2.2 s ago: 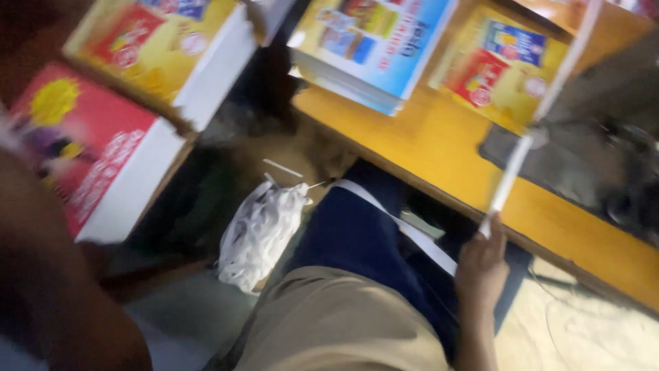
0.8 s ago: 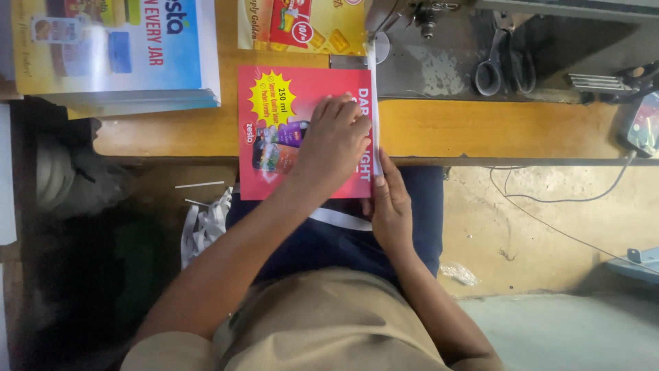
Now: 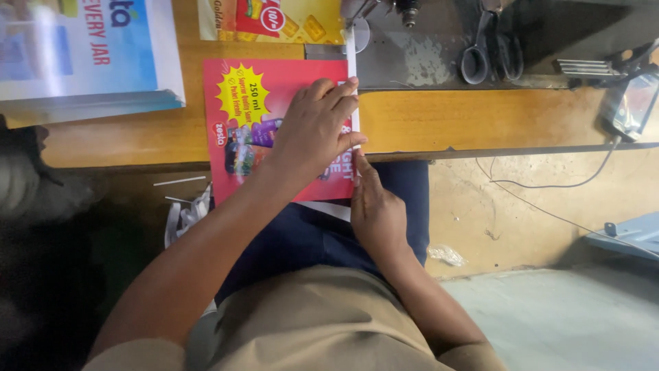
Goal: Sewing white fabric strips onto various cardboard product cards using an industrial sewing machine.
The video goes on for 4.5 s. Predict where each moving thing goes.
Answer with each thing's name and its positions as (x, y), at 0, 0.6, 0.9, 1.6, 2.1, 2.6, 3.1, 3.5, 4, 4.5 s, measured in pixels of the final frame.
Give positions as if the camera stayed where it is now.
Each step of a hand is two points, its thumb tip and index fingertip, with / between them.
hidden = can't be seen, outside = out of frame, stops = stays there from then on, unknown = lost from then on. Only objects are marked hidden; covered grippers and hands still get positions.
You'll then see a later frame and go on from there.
red soy sauce product card: (278, 130) (278, 98) (275, 83) (274, 81) (271, 51) (267, 18) (263, 9) (266, 20) stops
long white fabric strip: (354, 118) (353, 93) (355, 111) (354, 124) (351, 97) (349, 69) (348, 70) (350, 111) (353, 125) (352, 116)
left hand: (367, 138)/(356, 102) (359, 111)/(351, 73) (358, 97)/(348, 70) (354, 138)/(351, 112) (340, 121)/(347, 115) (331, 70)/(343, 72) (334, 53)/(345, 50) (347, 78)/(353, 73) (360, 101)/(356, 72) (364, 138)/(357, 111)
right hand: (353, 181)/(354, 153) (359, 155)/(358, 128) (360, 153)/(356, 123) (366, 190)/(356, 152) (364, 151)/(354, 125) (357, 106)/(349, 81) (358, 87)/(350, 61) (362, 170)/(357, 136) (366, 190)/(358, 151) (363, 196)/(358, 162)

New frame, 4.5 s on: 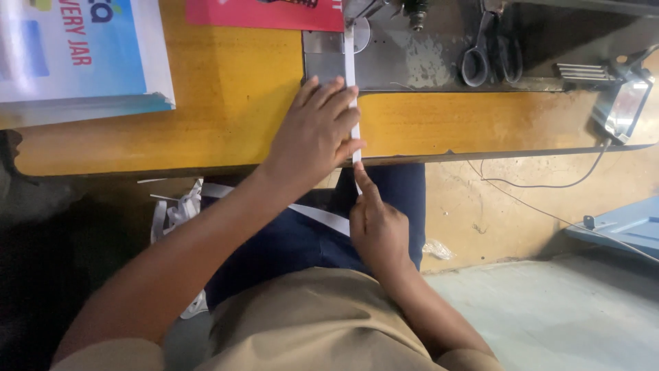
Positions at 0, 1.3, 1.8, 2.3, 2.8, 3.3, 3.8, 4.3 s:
long white fabric strip: (354, 118) (351, 96) (355, 81) (361, 80) (352, 89) (353, 88) (353, 87) (351, 83)
left hand: (366, 142)/(359, 113) (355, 126)/(357, 118) (359, 129)/(359, 115) (367, 139)/(364, 113) (365, 143)/(356, 120) (367, 124)/(358, 105) (364, 92)/(354, 74) outside/(324, 10)
right hand: (364, 201)/(360, 165) (357, 175)/(356, 135) (358, 178)/(359, 135) (366, 193)/(366, 152) (362, 193)/(359, 154) (359, 178)/(357, 136) (360, 156)/(357, 122) (359, 138)/(358, 109)

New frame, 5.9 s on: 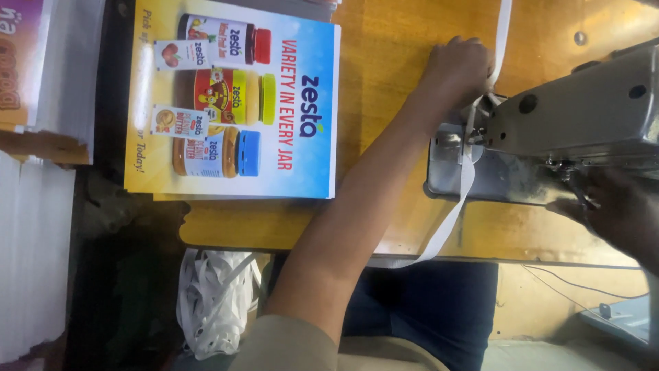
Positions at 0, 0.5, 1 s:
black-handled scissors: (579, 188) (554, 144) (528, 98)
left hand: (479, 85)/(473, 87) (499, 90)/(489, 91) (520, 50)/(501, 53)
right hand: (552, 205)/(569, 176) (521, 174)/(537, 137) (543, 158)/(559, 128)

